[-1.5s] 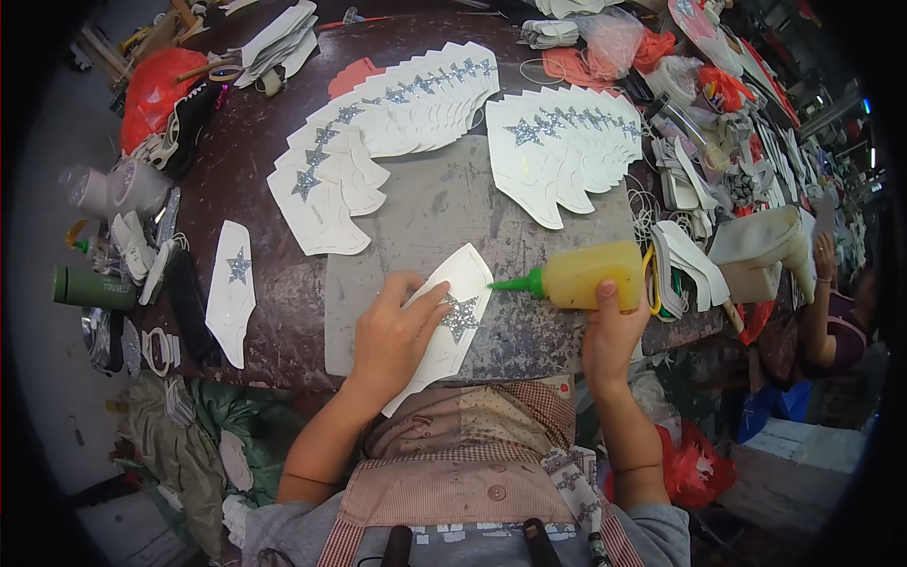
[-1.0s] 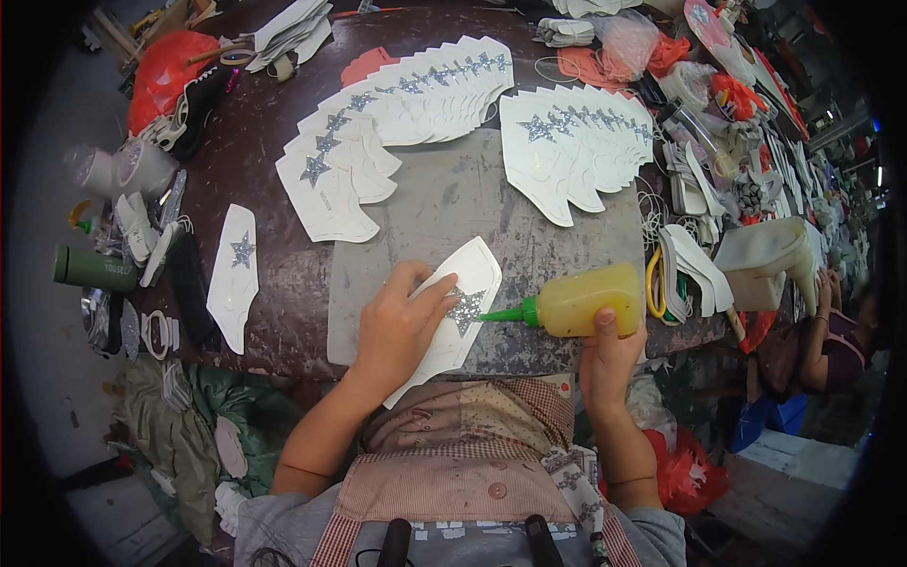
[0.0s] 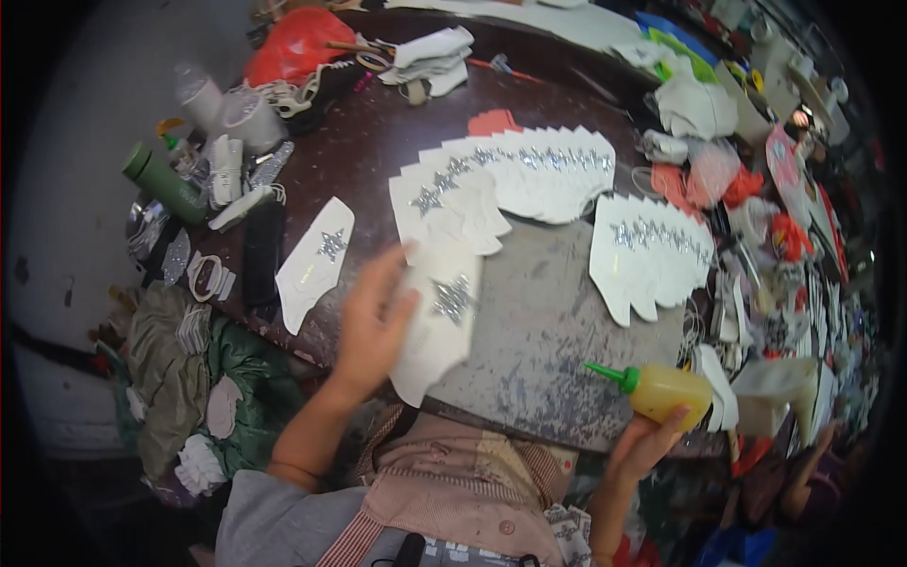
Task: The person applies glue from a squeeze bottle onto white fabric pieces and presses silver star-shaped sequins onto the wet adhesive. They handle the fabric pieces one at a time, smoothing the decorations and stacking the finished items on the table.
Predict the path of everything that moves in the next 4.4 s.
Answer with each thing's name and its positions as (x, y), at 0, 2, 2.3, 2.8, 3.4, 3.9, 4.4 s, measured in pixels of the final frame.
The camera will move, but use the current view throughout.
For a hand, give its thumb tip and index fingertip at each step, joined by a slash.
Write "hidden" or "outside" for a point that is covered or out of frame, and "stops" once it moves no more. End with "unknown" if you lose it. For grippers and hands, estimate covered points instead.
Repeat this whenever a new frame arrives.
yellow glue bottle with green nozzle: (663, 393) (640, 352) (621, 399) (634, 382) (617, 398) (590, 424) (634, 419)
white fabric panel with silver star: (439, 315) (395, 248) stops
white fabric panel with silver star: (315, 264) (480, 380) (484, 379) (499, 374) (500, 375) (501, 373) (339, 246)
left hand: (413, 291)/(410, 246) (491, 385)/(517, 368) (490, 377)/(519, 360) (502, 364)/(523, 343) (503, 366)/(522, 344) (507, 362)/(523, 342) (319, 239)/(300, 196)
right hand: (683, 409)/(682, 384) (655, 353)/(653, 343) (634, 405)/(636, 384) (644, 392)/(645, 376) (631, 414)/(634, 392) (603, 437)/(621, 411) (651, 437)/(636, 404)

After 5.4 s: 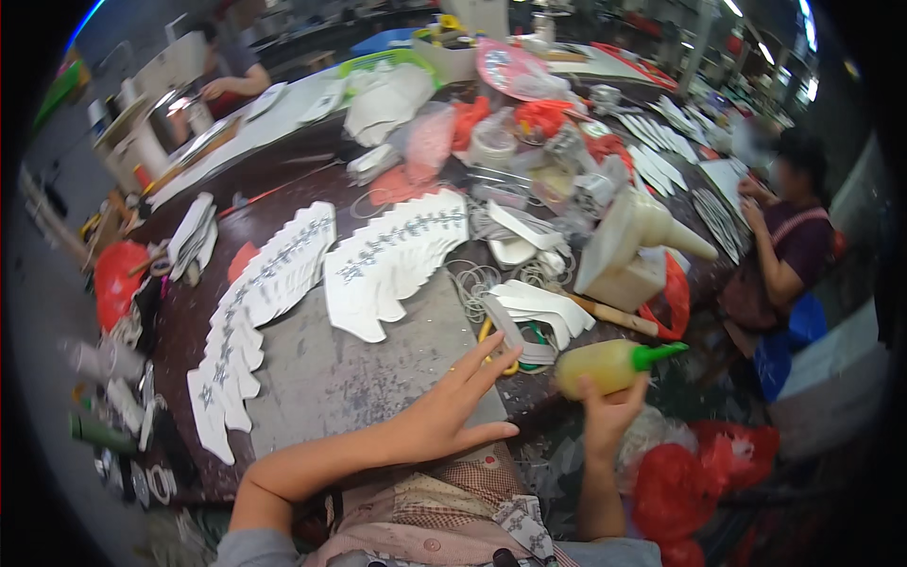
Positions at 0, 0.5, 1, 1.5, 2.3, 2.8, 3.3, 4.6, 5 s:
yellow glue bottle with green nozzle: (601, 369) (612, 324) (603, 330) stops
stack of curved white trim strips: (517, 234) (517, 234) (509, 228) (522, 224) (518, 223) (524, 215) (542, 176) (432, 345) (419, 347)
white fabric panel with silver star: (353, 293) (353, 293) (353, 293) (353, 293) (353, 293) (353, 293) (353, 293) (353, 416) (346, 416)
left hand: (511, 429)/(517, 351) (391, 375)/(370, 343) (362, 301)/(327, 291) (366, 299)/(333, 290) (365, 299)/(332, 288) (365, 299)/(332, 288) (360, 298)/(331, 289) (343, 399)/(356, 386) (321, 457)/(316, 429)
right hand: (575, 381)/(616, 353) (595, 339)/(643, 326) (536, 253)/(538, 233) (538, 239)/(534, 214) (534, 244)/(526, 204) (531, 225)/(515, 197) (540, 204)/(529, 184) (464, 345)/(465, 331) (448, 391)/(451, 383)

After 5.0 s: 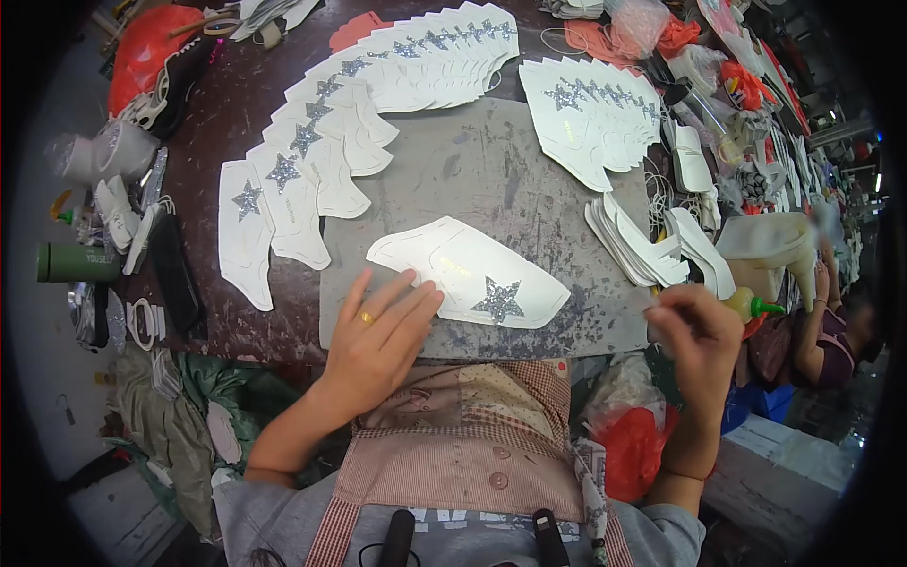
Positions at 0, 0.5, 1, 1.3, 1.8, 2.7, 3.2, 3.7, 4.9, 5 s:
white fabric panel with silver star: (468, 276) (468, 276) (468, 276) (468, 276) (468, 276) (468, 276) (483, 310) (216, 308) (214, 298) (214, 298)
white fabric panel with silver star: (564, 125) (564, 125) (564, 125) (564, 125) (564, 125) (564, 125) (564, 125) (564, 125) (504, 274) (476, 298)
curved white trim strip: (656, 298) (474, 325) (487, 329) (498, 329) (512, 335) (532, 335) hidden hidden hidden hidden
curved white trim strip: hidden hidden hidden hidden hidden hidden hidden (625, 233) (622, 318) (613, 313)
left hand: (418, 328)/(436, 293) (415, 353)/(411, 314) (462, 391)/(461, 343) (468, 386)/(459, 336) (462, 386)/(471, 336) (520, 385)/(530, 335) (468, 319)/(507, 283) (232, 264)/(216, 211) (514, 249)/(524, 229) (468, 283)/(494, 263)
right hand: (653, 310)/(658, 302) (477, 322)/(486, 320) (481, 319)/(493, 323) (501, 335)/(510, 316) (538, 336)/(543, 329) (567, 305)/(576, 286) (632, 269)/(633, 257) (626, 240)/(633, 224) (627, 309)/(616, 304) (613, 306)/(607, 301)

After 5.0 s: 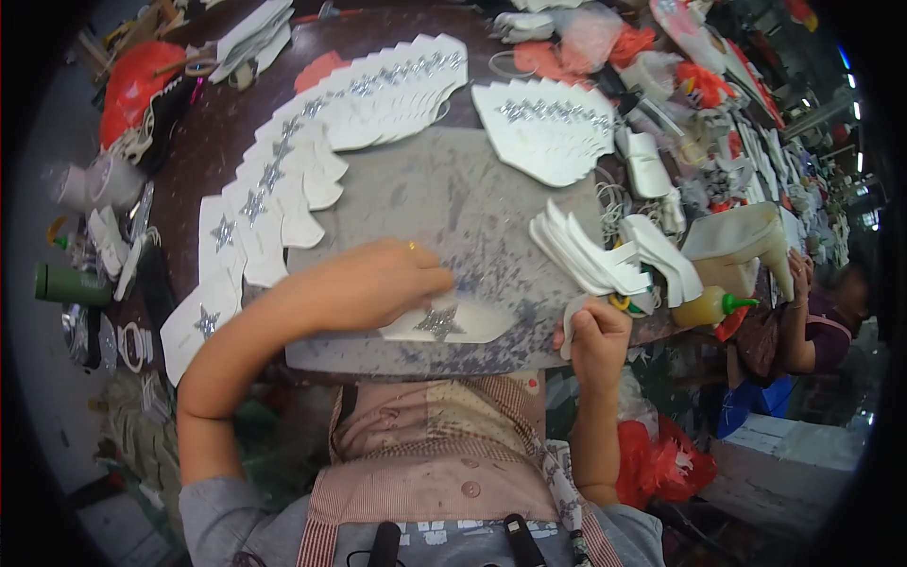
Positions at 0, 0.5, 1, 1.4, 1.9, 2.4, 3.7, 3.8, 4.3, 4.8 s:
white fabric panel with silver star: (429, 315) (407, 291) (407, 291) (407, 291) (407, 291) (407, 291) (419, 296) (408, 296) (205, 325) (203, 326)
curved white trim strip: (570, 323) (431, 339) (437, 343) (432, 343) (434, 346) (459, 349) (487, 335) (479, 335) hidden hidden
curved white trim strip: hidden hidden hidden hidden hidden hidden hidden hidden (588, 253) (577, 335)
left hand: (419, 300)/(443, 281) (369, 350)/(372, 315) (411, 399)/(404, 374) (409, 393)/(372, 338) (426, 413)/(405, 364) (421, 406)/(420, 354) (454, 305)/(474, 263) (445, 309)/(469, 274) (198, 295)/(186, 269) (563, 145)/(526, 121)
right hand: (569, 316)/(563, 312) (426, 337)/(434, 332) (429, 333)/(438, 332) (432, 334)/(439, 335) (429, 343)/(437, 331) (483, 346)/(483, 336) (506, 315)/(509, 304) (528, 303)/(530, 291) (596, 253)/(601, 240) (576, 322)/(580, 318)

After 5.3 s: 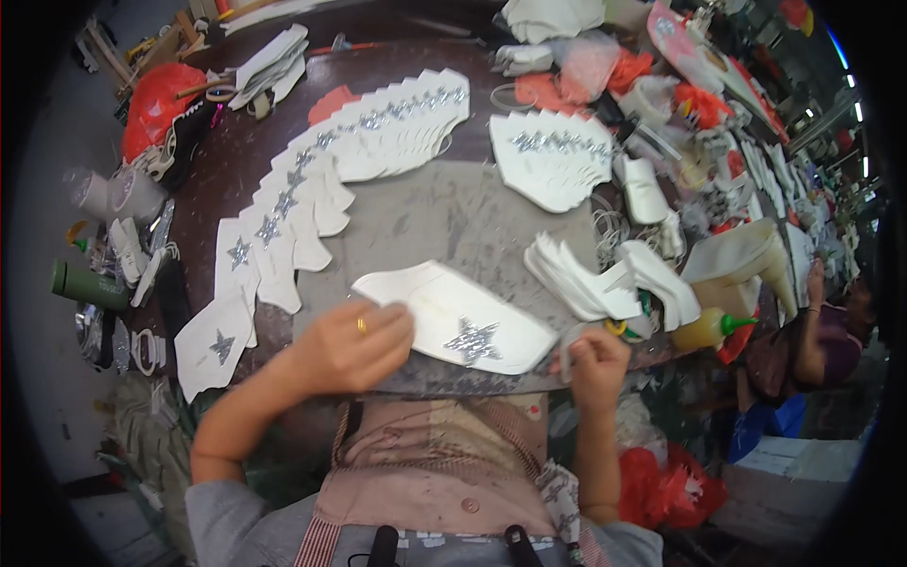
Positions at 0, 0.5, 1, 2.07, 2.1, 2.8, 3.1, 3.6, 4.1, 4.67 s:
white fabric panel with silver star: (453, 316) (421, 338) (421, 338) (421, 338) (421, 338) (421, 338) (421, 338) (435, 374) (211, 348) (211, 348)
curved white trim strip: (568, 349) (426, 380) (427, 380) (458, 389) (457, 390) (482, 387) (485, 383) (474, 393) hidden hidden
left hand: (392, 346)/(402, 332) (374, 389)/(378, 356) (380, 418)/(379, 397) (408, 417)/(423, 390) (407, 416)/(424, 389) (455, 425)/(480, 399) (462, 421)/(482, 393) (411, 381)/(433, 350) (275, 286)/(264, 250) (526, 176)/(540, 154)
right hand: (570, 342)/(568, 339) (427, 378)/(434, 373) (430, 374)/(439, 376) (482, 394)/(487, 383) (481, 393)/(486, 382) (510, 374)/(517, 351) (520, 357)/(532, 341) (564, 493)/(506, 486) (656, 556)/outside (584, 287)/(588, 274)

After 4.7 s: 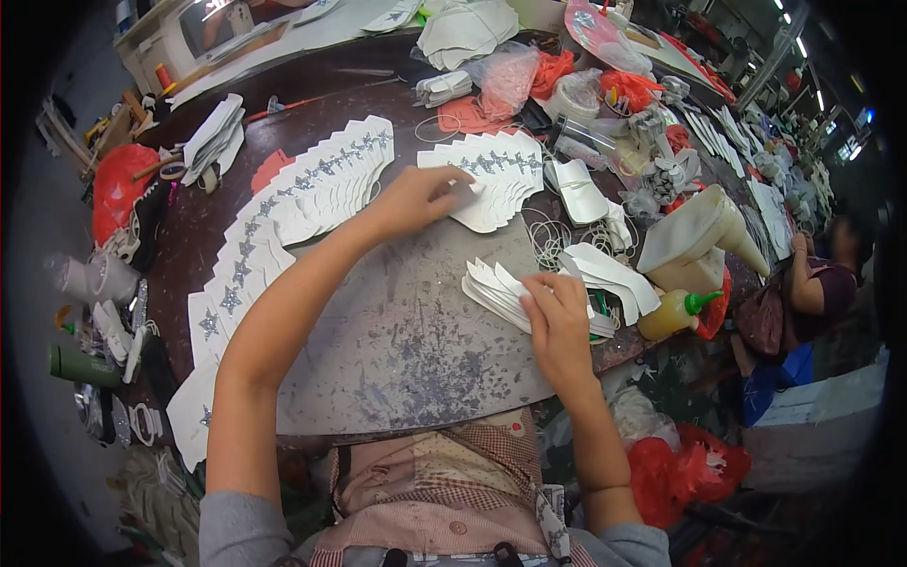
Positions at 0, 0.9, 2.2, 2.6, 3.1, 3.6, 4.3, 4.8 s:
white fabric panel with silver star: (459, 187) (365, 372) (365, 372) (365, 372) (365, 372) (363, 381) (195, 415) (195, 415)
curved white trim strip: (522, 293) (364, 417) (414, 417) (418, 414) (438, 408) (427, 403) hidden hidden
curved white trim strip: hidden hidden hidden hidden hidden hidden (524, 297) (495, 368)
left hand: (454, 205)/(466, 180) (318, 424)/(329, 405) (389, 453)/(384, 418) (421, 462)/(410, 422) (432, 445)/(438, 413) (384, 386)/(404, 348) (359, 299)/(357, 265) (477, 211)/(472, 197)
right hand: (528, 302)/(531, 289) (380, 414)/(390, 410) (437, 415)/(441, 407) (436, 410)/(440, 398) (463, 386)/(467, 367) (496, 332)/(494, 317) (533, 303)/(529, 293) (494, 355)/(491, 348)

